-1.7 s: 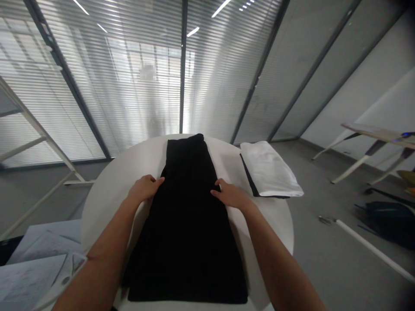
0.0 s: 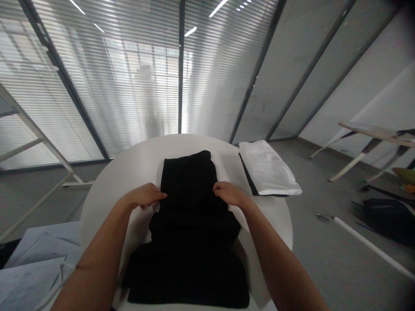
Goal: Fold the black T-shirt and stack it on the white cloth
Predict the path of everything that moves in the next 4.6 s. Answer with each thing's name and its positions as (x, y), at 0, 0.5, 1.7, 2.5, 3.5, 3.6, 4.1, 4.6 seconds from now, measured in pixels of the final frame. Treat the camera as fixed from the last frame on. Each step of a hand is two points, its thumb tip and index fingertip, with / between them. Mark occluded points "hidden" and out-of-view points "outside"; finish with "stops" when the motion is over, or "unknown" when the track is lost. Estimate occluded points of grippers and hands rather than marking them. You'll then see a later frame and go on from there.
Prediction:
black T-shirt: (189, 229) (189, 232) (189, 234) (189, 231) (189, 238) stops
left hand: (170, 192)/(157, 202) (170, 189)/(158, 199) (169, 179)/(166, 176) (165, 173)/(163, 170) (159, 184)/(171, 178) (163, 181)/(172, 174) (167, 178)/(166, 173) unknown
right hand: (216, 191)/(213, 193) (217, 189)/(216, 187) (216, 179)/(213, 174) (222, 171)/(223, 169) (221, 185)/(209, 178) (218, 182)/(207, 173) (207, 181)/(207, 171) (213, 181)/(216, 180)

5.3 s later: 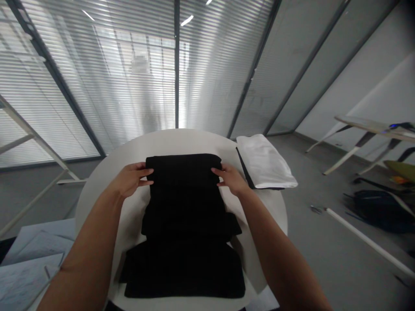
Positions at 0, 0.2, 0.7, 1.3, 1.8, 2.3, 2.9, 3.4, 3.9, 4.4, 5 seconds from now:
black T-shirt: (184, 226) (185, 223) (185, 226) (184, 230) (185, 232) (185, 231) (186, 227) (185, 228) (185, 227) (185, 225) (186, 217)
left hand: (155, 171)/(154, 167) (152, 162)/(148, 157) (152, 168)/(149, 166) (157, 167)/(157, 172) (165, 171)/(165, 176) (163, 167)/(163, 164) (161, 166)/(159, 160) (168, 176)/(171, 172) (162, 169)/(158, 163) (160, 173)/(155, 154) (161, 173)/(160, 160)
right hand: (211, 169)/(211, 169) (215, 164)/(216, 162) (213, 168)/(213, 163) (219, 165)/(214, 169) (212, 170)/(216, 168) (212, 169)/(212, 163) (213, 168)/(215, 160) (200, 179)/(196, 171) (210, 172)/(214, 162) (215, 173)/(212, 163) (216, 170)/(214, 163)

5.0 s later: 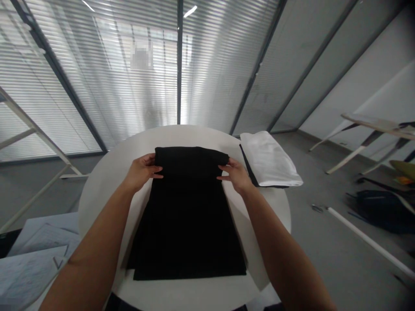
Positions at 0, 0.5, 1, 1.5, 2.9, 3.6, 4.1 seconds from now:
black T-shirt: (189, 213) (188, 202) (189, 205) (187, 205) (185, 177) (184, 196) (186, 196)
left hand: (164, 169)/(163, 156) (152, 166)/(157, 165) (178, 174)/(180, 166) (175, 175)/(173, 164) (154, 164)/(147, 146) (168, 172)/(168, 172) (185, 182)/(181, 172)
right hand: (219, 167)/(218, 160) (226, 170)/(221, 167) (202, 174)/(197, 166) (198, 176)/(198, 166) (225, 161)/(225, 156) (200, 180)/(196, 173) (193, 179)/(193, 171)

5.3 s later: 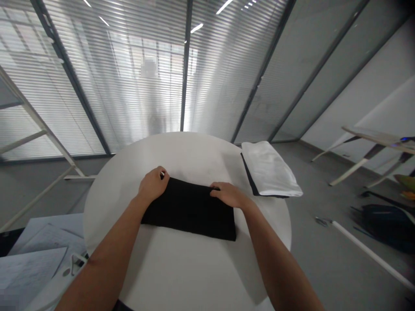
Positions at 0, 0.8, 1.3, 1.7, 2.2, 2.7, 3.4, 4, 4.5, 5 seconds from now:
black T-shirt: (191, 208) (214, 203) (277, 158) (270, 165) stops
left hand: (167, 173)/(167, 175) (155, 175)/(153, 171) (154, 176)/(152, 171) (154, 175)/(153, 171) (160, 176)/(159, 171) unknown
right hand: (211, 192)/(208, 192) (214, 184)/(216, 180) (292, 139)/(285, 150) (279, 154)/(289, 160) (247, 154)/(251, 143) (199, 191)/(200, 177) stops

